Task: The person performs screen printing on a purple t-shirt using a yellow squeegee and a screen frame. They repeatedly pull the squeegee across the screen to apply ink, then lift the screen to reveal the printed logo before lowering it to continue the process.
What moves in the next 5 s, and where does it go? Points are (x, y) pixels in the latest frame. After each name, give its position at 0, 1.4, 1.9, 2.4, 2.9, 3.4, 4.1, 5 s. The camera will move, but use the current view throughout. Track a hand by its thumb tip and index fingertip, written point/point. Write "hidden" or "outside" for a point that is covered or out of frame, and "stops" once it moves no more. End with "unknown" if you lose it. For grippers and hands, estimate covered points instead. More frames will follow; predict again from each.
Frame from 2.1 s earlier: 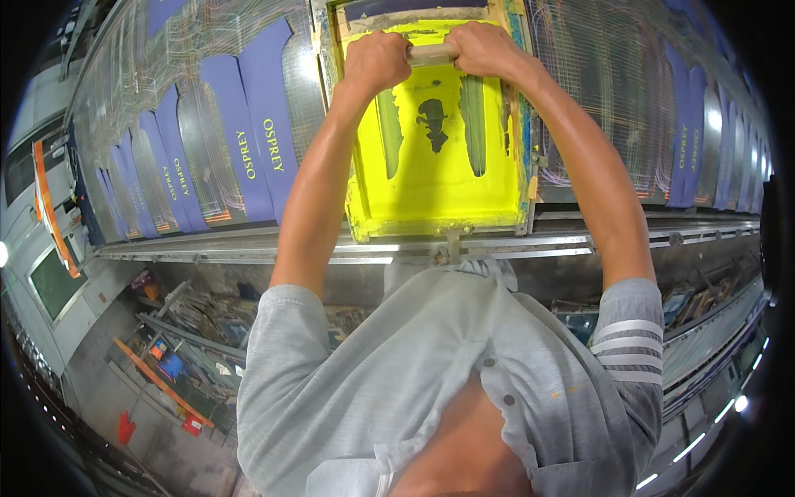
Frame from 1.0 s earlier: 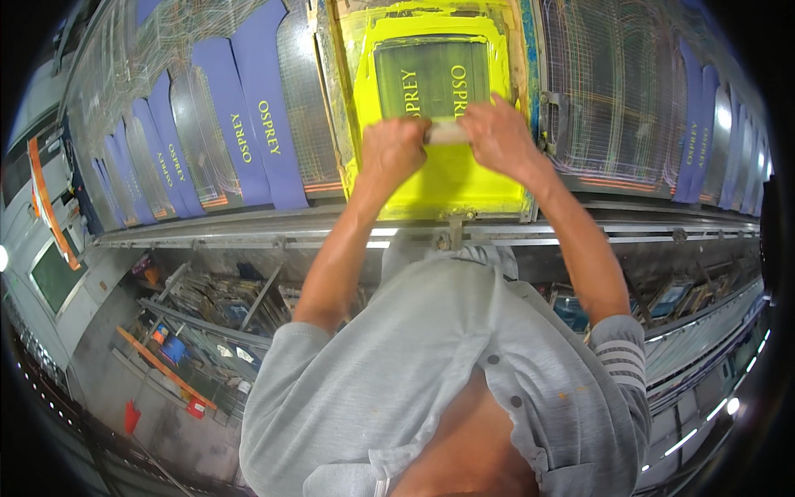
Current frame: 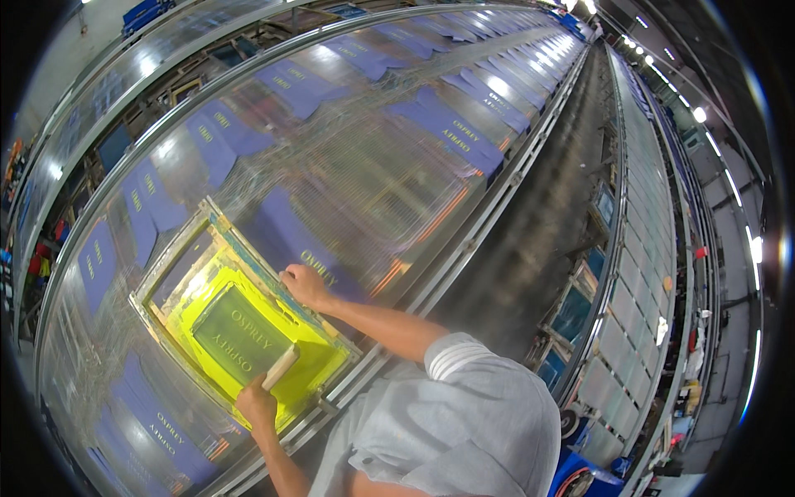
wooden-handled squeegee: (275, 374) (204, 321) (249, 383) (199, 316) (241, 376) (220, 345) (255, 387) (193, 451)
screen frame with yellow ink: (238, 328) (208, 360) (208, 360) (208, 360) (208, 360) (208, 360) (225, 354) (162, 420)
left hand: (262, 387)/(266, 374) (193, 338)/(196, 333) (239, 397)/(241, 385) (187, 333)/(190, 322) (229, 390)/(232, 383) (208, 361)/(211, 351) (242, 402)/(245, 389) (182, 460)/(185, 449)
right hand: (283, 271)/(290, 277) (216, 322)/(213, 311) (260, 370)/(260, 371) (212, 304)/(209, 305) (256, 362)/(255, 365) (232, 331)/(228, 332) (263, 283)/(269, 280) (186, 372)/(192, 370)

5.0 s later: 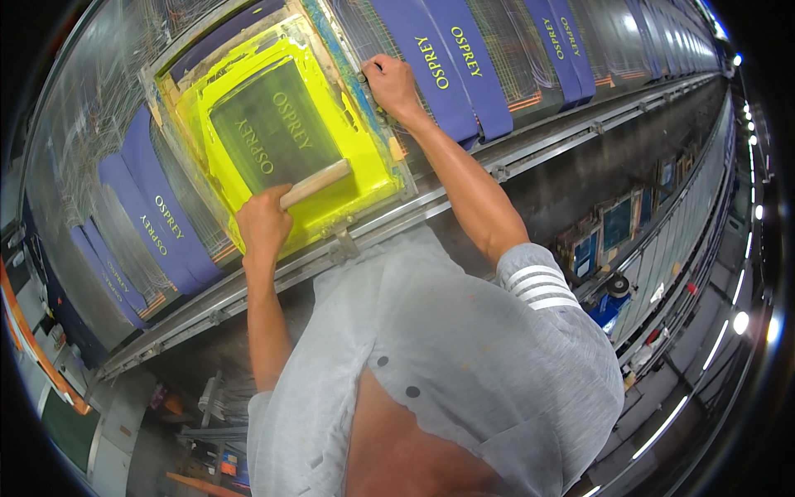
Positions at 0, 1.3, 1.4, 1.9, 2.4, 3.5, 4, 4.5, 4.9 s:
wooden-handled squeegee: (303, 190) (295, 217) (292, 216) (291, 216) (301, 214) (276, 124) (262, 92) (304, 185) (254, 80)
screen frame with yellow ink: (276, 130) (294, 106) (293, 106) (292, 109) (285, 112) (272, 134) stops
left hand: (276, 207)/(287, 187) (271, 225)/(279, 201) (270, 225)/(278, 202) (268, 229)/(277, 202) (276, 225)/(284, 200) (252, 145)/(260, 127) (240, 119)/(245, 109) (280, 199)/(287, 186) (232, 106)/(238, 94)
right hand: (364, 62)/(366, 64) (349, 82)/(351, 86) (350, 82)/(352, 86) (349, 82)/(352, 87) (354, 75)/(360, 70) (303, 109)/(300, 109) (294, 84)/(292, 85) (325, 167)/(324, 167) (286, 70)/(283, 72)

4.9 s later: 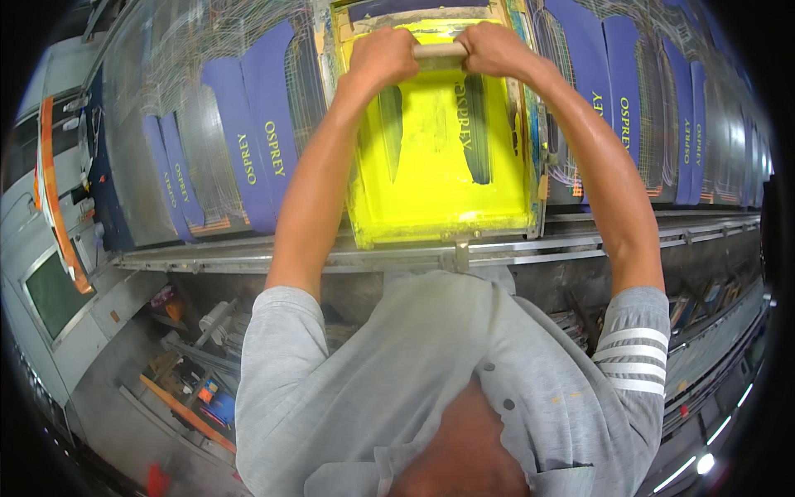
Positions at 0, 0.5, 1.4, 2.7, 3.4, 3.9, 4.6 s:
wooden-handled squeegee: (437, 53) (449, 184) (434, 178) (428, 44) (425, 136) (428, 109) (421, 38)
screen frame with yellow ink: (439, 117) (439, 117) (422, 105) (422, 117) stops
left hand: (405, 66)/(412, 57) (422, 186)/(434, 175) (408, 189)/(421, 171) (389, 51)/(397, 44) (391, 145)/(399, 135) (393, 118)/(408, 104) (383, 49)/(391, 42)
right hand: (474, 61)/(468, 61) (475, 183)/(474, 176) (544, 86)/(539, 91) (462, 61)/(462, 53) (464, 140)/(460, 138) (466, 111)/(458, 108) (462, 48)/(460, 45)

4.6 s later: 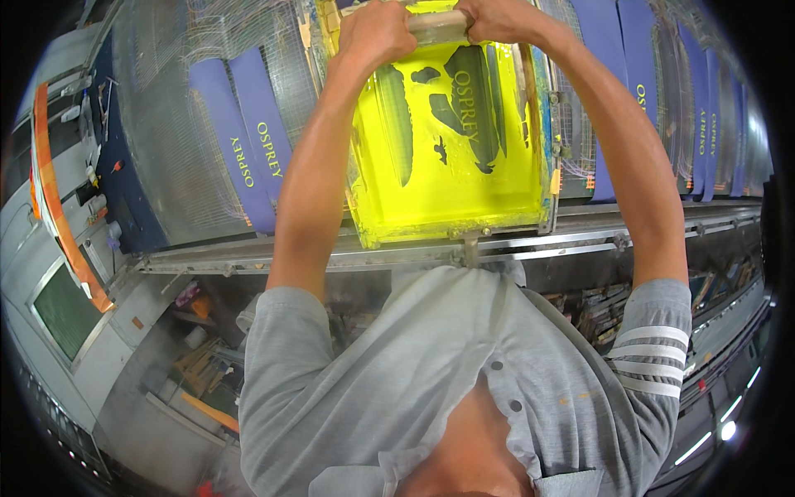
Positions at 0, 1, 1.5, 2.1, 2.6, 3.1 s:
wooden-handled squeegee: (435, 26) (458, 182) (290, 199) (285, 214) (253, 108) (276, 184)
screen frame with yellow ink: (441, 104) (437, 101) (265, 144) (265, 141) (246, 154) (246, 154)
left hand: (397, 42)/(405, 33) (420, 193)/(437, 172) (266, 210)/(279, 194) (263, 218)/(270, 207) (236, 121)/(243, 112) (258, 189)/(266, 181)
right hand: (479, 32)/(477, 28) (566, 62)/(563, 61) (371, 85)/(375, 84) (355, 84)/(362, 85) (267, 122)/(274, 98) (300, 178)/(298, 178)

